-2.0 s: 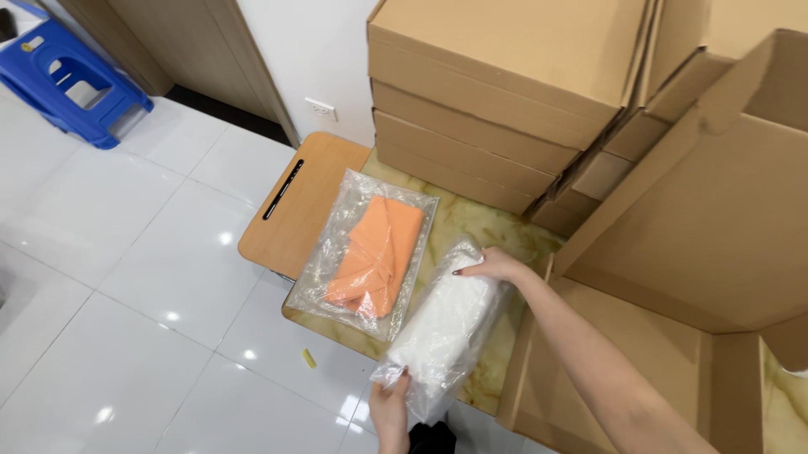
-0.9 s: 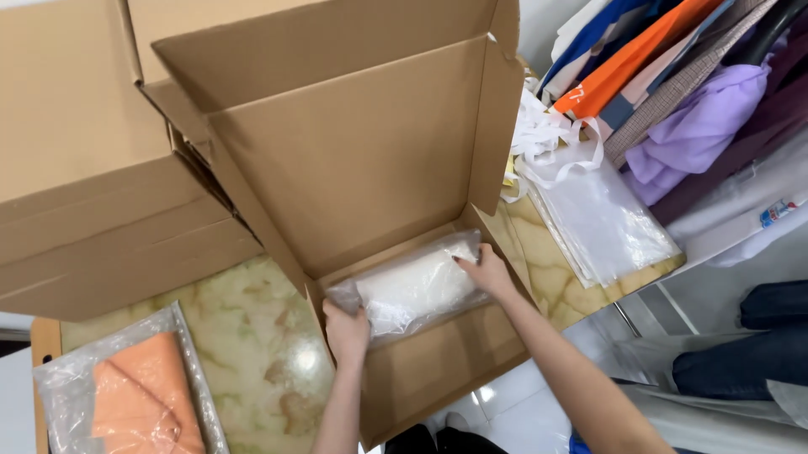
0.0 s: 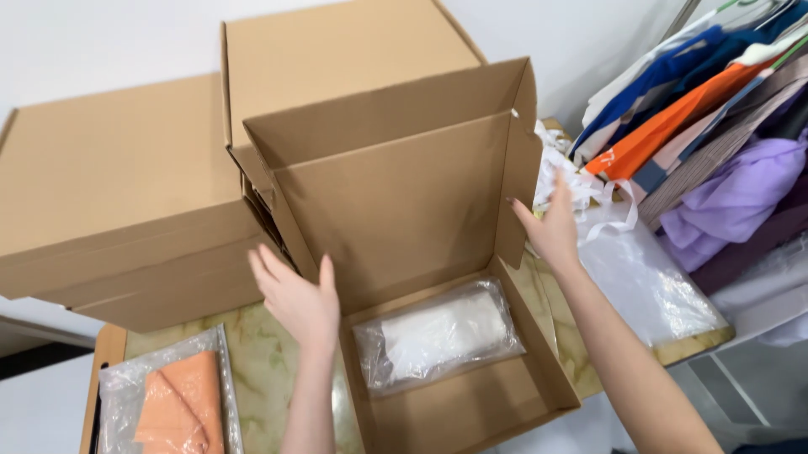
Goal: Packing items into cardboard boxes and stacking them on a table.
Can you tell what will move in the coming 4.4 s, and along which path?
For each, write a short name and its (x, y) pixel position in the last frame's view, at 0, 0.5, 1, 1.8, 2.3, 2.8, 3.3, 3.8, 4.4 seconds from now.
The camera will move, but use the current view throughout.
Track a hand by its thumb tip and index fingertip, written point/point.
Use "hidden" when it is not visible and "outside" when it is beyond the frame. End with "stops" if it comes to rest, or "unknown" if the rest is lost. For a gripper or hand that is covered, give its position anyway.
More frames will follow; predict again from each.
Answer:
brown cardboard mailer box: (427, 303) (416, 278) (439, 321) (434, 332) (437, 326) (446, 325) (428, 301) (424, 299) (423, 288)
left hand: (325, 256)/(263, 252) (302, 248)/(305, 266) (335, 344)/(320, 329) outside/(369, 423) outside/(357, 414) (285, 376)/(279, 335) (279, 308)/(280, 294) (279, 304)/(282, 287) (377, 271)/(357, 246)
right hand: (515, 201)/(553, 176) (510, 190)/(517, 217) (538, 281)/(542, 258) (574, 399)/(532, 359) (580, 383)/(544, 344) (598, 269)/(560, 241) (563, 227)/(548, 222) (563, 223)/(546, 211) (457, 248)/(446, 223)

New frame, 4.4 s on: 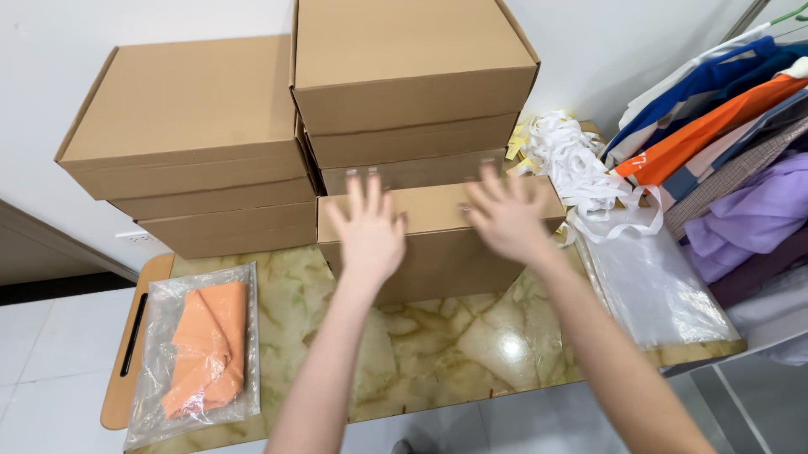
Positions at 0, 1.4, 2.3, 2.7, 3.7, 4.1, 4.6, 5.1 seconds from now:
brown cardboard mailer box: (438, 242) (433, 309) (432, 322) (436, 343) (498, 170) (449, 78) (434, 17) (428, 8)
left hand: (399, 214)/(385, 192) (400, 370)/(381, 343) (360, 366)/(332, 348) (353, 384)/(341, 378) (285, 355)/(270, 279) (268, 93)/(258, 86) (365, 41)/outside (366, 100)/(331, 41)
right hand: (474, 208)/(468, 186) (456, 363)/(462, 328) (515, 344)/(531, 326) (527, 378)/(531, 366) (722, 260)/(697, 228) (613, 70)/(611, 64) (462, 50)/outside (454, 84)/(490, 35)

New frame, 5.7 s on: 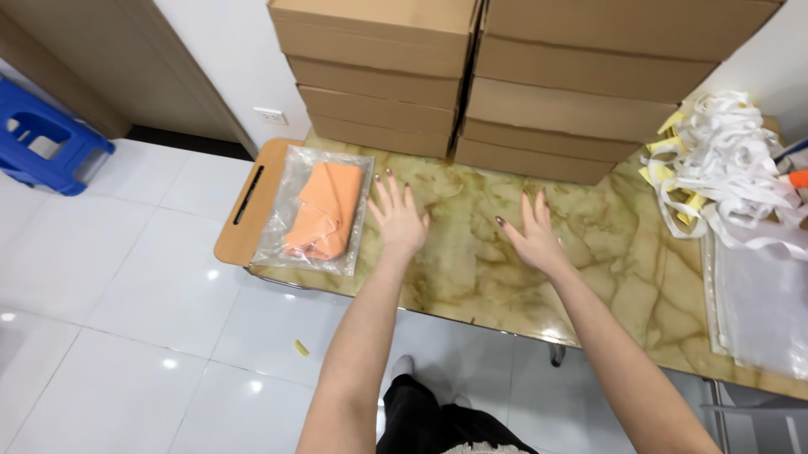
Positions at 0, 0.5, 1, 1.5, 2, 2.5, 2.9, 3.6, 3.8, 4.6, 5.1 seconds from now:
brown cardboard mailer box: (376, 28) (376, 28) (376, 28) outside (345, 24) (338, 33) (333, 133) (389, 284) (399, 296) (519, 261) (523, 243)
left hand: (428, 216)/(405, 189) (332, 103)/(301, 72) (288, 10)/(275, 8) outside/(289, 16) (219, 25)/(238, 46) (208, 20)/(218, 24) (185, 132)/(198, 118) (247, 297)/(256, 274) (262, 299)/(271, 278) (426, 267)/(420, 255) (455, 271)/(444, 270)
right hand: (501, 225)/(524, 195) (430, 84)/(458, 49) (430, 34)/(472, 25) (449, 28)/(482, 31) (428, 81)/(444, 69) (402, 54)/(430, 50) (400, 195)/(428, 182) (464, 372)/(486, 354) (473, 387)/(495, 371) (622, 324)/(629, 313) (637, 301)/(632, 296)

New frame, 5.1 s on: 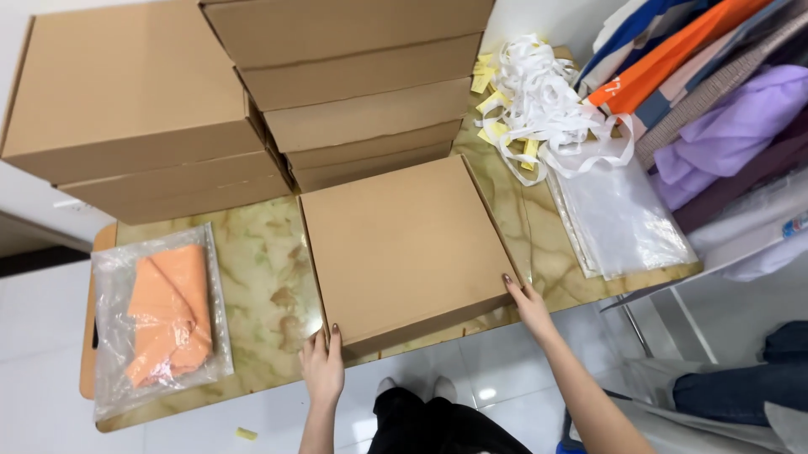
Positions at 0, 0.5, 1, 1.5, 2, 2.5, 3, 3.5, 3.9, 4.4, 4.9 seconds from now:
brown cardboard mailer box: (404, 252) (405, 259) (411, 255) (404, 257) (405, 227) (407, 215) (394, 210) stops
orange garment in clear plastic bag: (168, 315) (168, 315) (168, 315) (168, 315) (168, 315) (168, 315) (168, 315) (168, 315) (161, 318) (177, 326) (191, 381)
left hand: (336, 333)/(330, 330) (330, 333)/(320, 335) (324, 331)/(328, 366) (257, 250)/(266, 275) (278, 213)/(270, 203) (269, 148)/(258, 144) (241, 265)/(217, 258) (199, 389)/(198, 401) (175, 380)/(191, 388) (206, 386)/(216, 394) (172, 448)/(190, 441)
right hand: (509, 281)/(506, 273) (511, 283)/(508, 276) (508, 287)/(513, 300) (559, 189)/(545, 236) (505, 165)/(518, 164) (509, 102)/(520, 110) (499, 136)/(514, 109) (230, 301)/(229, 291) (232, 304)/(240, 312) (238, 284)/(235, 280) (214, 298)/(225, 291)

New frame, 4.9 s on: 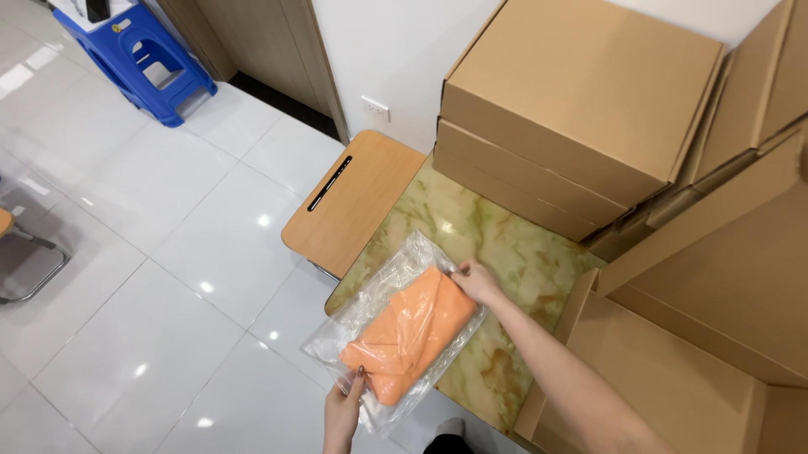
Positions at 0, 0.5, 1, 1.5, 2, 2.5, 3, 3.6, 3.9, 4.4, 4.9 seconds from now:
brown cardboard mailer box: (682, 353) (682, 353) (682, 353) (682, 353) (682, 353) (676, 345) (679, 411) (649, 410) (639, 398) (722, 448) (785, 399)
orange garment in clear plastic bag: (407, 333) (471, 345) (686, 410) (677, 403) (703, 429) (703, 429) (703, 429) hidden hidden hidden hidden
left hand: (361, 371)/(366, 371) (387, 346)/(387, 352) (602, 354)/(596, 368) (621, 380)/(611, 333) (674, 359)/(674, 324) (671, 220)/(661, 222) (618, 400)/(602, 345) outside/(561, 424) outside/(560, 419) (651, 424)/(655, 368) (709, 325)/(671, 332)
right hand: (453, 274)/(461, 273) (564, 320)/(570, 337) outside (726, 426)/(760, 420) outside outside outside outside outside outside outside

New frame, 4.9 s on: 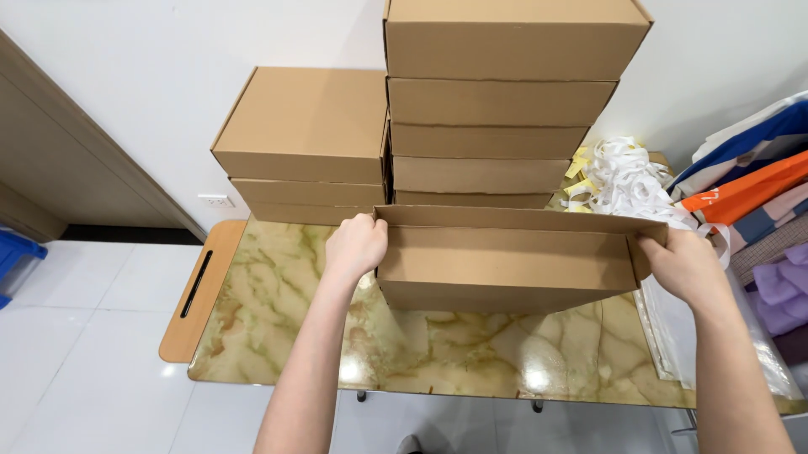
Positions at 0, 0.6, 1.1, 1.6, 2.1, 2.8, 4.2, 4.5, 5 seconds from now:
brown cardboard mailer box: (508, 259) (510, 261) (491, 240) (497, 256) (502, 321) (472, 294) (472, 320) (475, 355) (466, 433)
left hand: (373, 225)/(374, 242) (385, 218)/(395, 210) (447, 227)/(445, 204) (406, 220)/(396, 197) (380, 336)/(365, 298) (449, 350)/(435, 320) (395, 367)/(374, 361) (387, 407)/(375, 393) outside/(335, 423)
right hand: (646, 240)/(649, 250) (659, 232)/(621, 227) (534, 236)/(529, 214) (595, 227)/(601, 206) (622, 351)/(678, 308) (486, 353)/(491, 324) (544, 380)/(559, 372) (565, 422)/(576, 410) outside

